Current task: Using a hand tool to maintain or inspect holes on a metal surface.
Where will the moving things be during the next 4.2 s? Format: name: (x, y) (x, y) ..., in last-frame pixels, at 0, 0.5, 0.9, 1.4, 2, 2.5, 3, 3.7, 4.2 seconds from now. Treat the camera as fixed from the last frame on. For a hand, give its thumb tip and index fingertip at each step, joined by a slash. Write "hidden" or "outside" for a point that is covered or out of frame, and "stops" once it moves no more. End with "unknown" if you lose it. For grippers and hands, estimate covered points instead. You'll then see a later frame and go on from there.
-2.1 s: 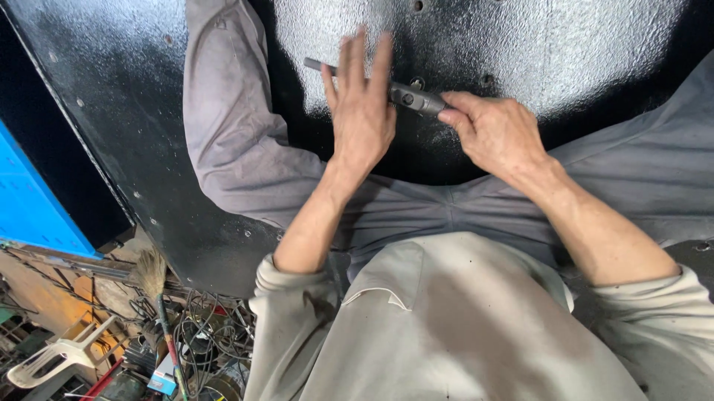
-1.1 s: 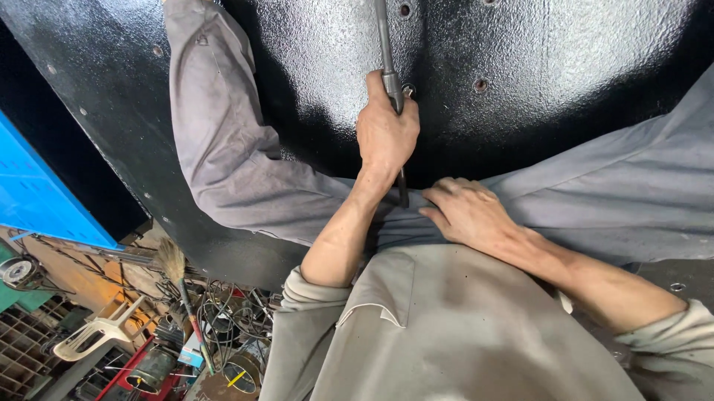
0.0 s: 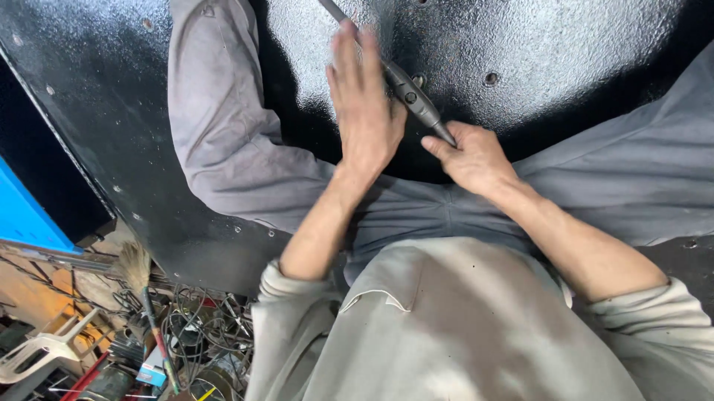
steel tap wrench with tap: (409, 97) (421, 93) (417, 97) (418, 101) (425, 95) (425, 91) (426, 88) (449, 80) (404, 102)
left hand: (410, 99)/(417, 42) (412, 110)/(414, 53) (371, 47)/(315, 9) (469, 186)/(469, 179) (393, 1)/outside (574, 88)/(557, 58) (359, 153)/(331, 126) (576, 38)/(554, 25) (421, 202)/(410, 200)
right hand: (427, 141)/(440, 150) (436, 108)/(437, 78) (458, 161)/(471, 160) (390, 213)/(381, 193) (446, 174)/(475, 153) (306, 156)/(285, 132) (502, 11)/(542, 4) (366, 172)/(384, 162) (401, 25)/(405, 4)

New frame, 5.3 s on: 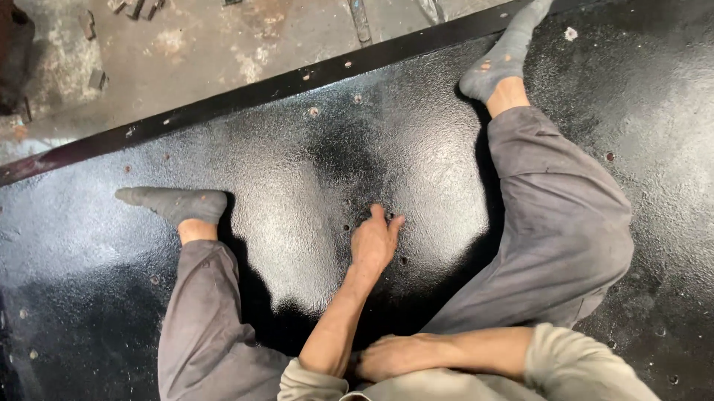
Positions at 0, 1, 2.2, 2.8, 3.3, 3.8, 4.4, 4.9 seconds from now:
left hand: (402, 218)/(381, 216) (324, 321)/(309, 302) (362, 321)/(347, 331) (373, 330)/(388, 313) (331, 284)/(319, 288) (435, 361)/(447, 334) (321, 266)/(314, 275) (386, 327)/(396, 314)
right hand: (367, 384)/(372, 381) (333, 232)/(351, 224) (357, 220)/(360, 209) (349, 354)/(350, 345) (416, 269)/(408, 260) (313, 321)/(317, 319) (413, 284)/(405, 270) (361, 341)/(366, 326)

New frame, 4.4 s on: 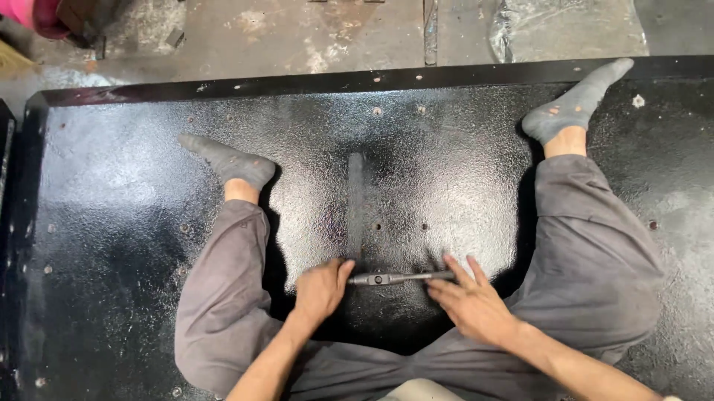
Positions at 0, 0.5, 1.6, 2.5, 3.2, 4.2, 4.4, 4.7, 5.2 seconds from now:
steel tap wrench with tap: (378, 280) (375, 278) (378, 289) (363, 277) (363, 288) (448, 266) (441, 271) stops
left hand: (352, 264)/(340, 271) (414, 337)/(423, 329) (391, 309)/(369, 292) (361, 265)/(357, 257) (379, 304)/(393, 315) (396, 325)/(388, 314) (400, 325)/(390, 308) (403, 327)/(394, 317) (433, 327)/(428, 314)
right hand: (441, 305)/(435, 289) (372, 349)/(380, 336) (380, 283)/(390, 258) (379, 293)/(379, 291) (372, 296)/(369, 276) (428, 268)/(439, 265) (429, 273)/(438, 267) (436, 280)/(433, 268) (426, 272)/(434, 266)

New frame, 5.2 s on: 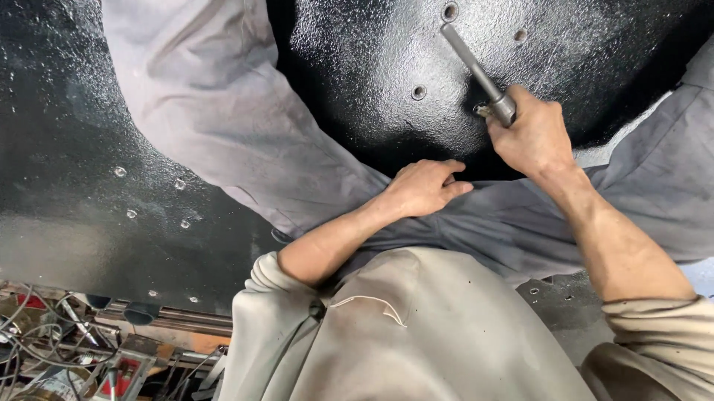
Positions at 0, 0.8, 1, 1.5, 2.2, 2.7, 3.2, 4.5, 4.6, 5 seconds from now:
steel tap wrench with tap: (513, 118) (520, 106) (525, 107) (505, 118) (511, 125) (511, 130) (504, 131) (492, 130) (496, 135) (501, 128)
left hand: (467, 187)/(459, 166) (481, 187)/(482, 183) (474, 186)/(466, 189) (415, 122)/(419, 112) (449, 178)/(446, 174) (502, 26)/(474, 38) (539, 8)/(510, 15) (417, 76)/(421, 81) (441, 51)/(445, 60) (573, 26)/(557, 51)
right hand: (490, 118)/(506, 112) (499, 125)/(532, 74) (511, 137)/(489, 110) (486, 120)/(496, 106) (527, 116)/(561, 79) (518, 170)/(531, 169) (487, 164)/(502, 157) (486, 147)/(491, 127) (484, 141)/(494, 122) (471, 116)/(493, 117)

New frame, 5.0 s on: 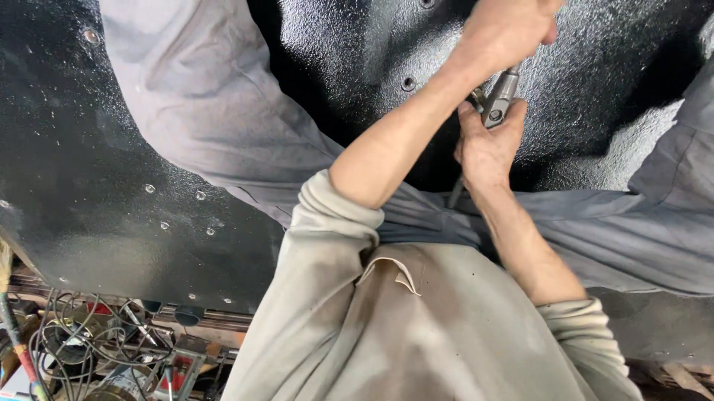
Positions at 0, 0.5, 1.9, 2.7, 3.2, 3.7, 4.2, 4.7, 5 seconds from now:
steel tap wrench with tap: (496, 111) (493, 109) (497, 118) (478, 104) (487, 116) (532, 122) (510, 115) (493, 109) (482, 114)
left hand: outside/(551, 23) (568, 173)/(570, 163) (408, 188)/(432, 156) (496, 212)/(496, 197) (522, 18)/(476, 29) (427, 184)/(455, 169) (618, 113)/(607, 79) (375, 146)/(420, 140) (456, 66)/(469, 59)
right hand: (462, 102)/(486, 102) (502, 209)/(489, 189) (531, 58)/(552, 44) (447, 232)/(428, 206) (467, 163)/(493, 139) (526, 90)/(545, 40) (404, 226)/(411, 200) (527, 79)/(541, 73) (460, 162)/(481, 151)

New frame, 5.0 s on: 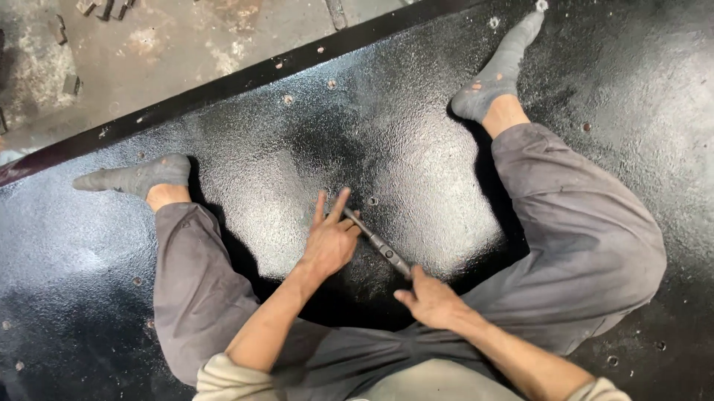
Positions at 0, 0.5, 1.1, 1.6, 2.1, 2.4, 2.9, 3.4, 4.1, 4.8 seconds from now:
steel tap wrench with tap: (388, 253) (388, 254) (389, 254) (388, 241) (380, 250) (387, 252) (387, 252) (386, 256) (394, 241) (384, 239)
left hand: (351, 237)/(357, 230) (338, 250)/(338, 245) (397, 345)/(412, 316) (390, 302)/(401, 290) (364, 264)/(363, 259) (330, 267)/(329, 260) (329, 266)/(325, 260) (369, 270)/(365, 258) (377, 272)/(376, 259) (378, 248)/(376, 227)
right hand: (396, 289)/(413, 275) (420, 273)/(426, 265) (365, 325)/(378, 314) (355, 288)/(368, 284) (360, 279)/(360, 263) (400, 294)/(423, 279) (395, 273)/(379, 268) (386, 268)/(388, 232) (396, 249)/(384, 233) (391, 241)/(378, 223)

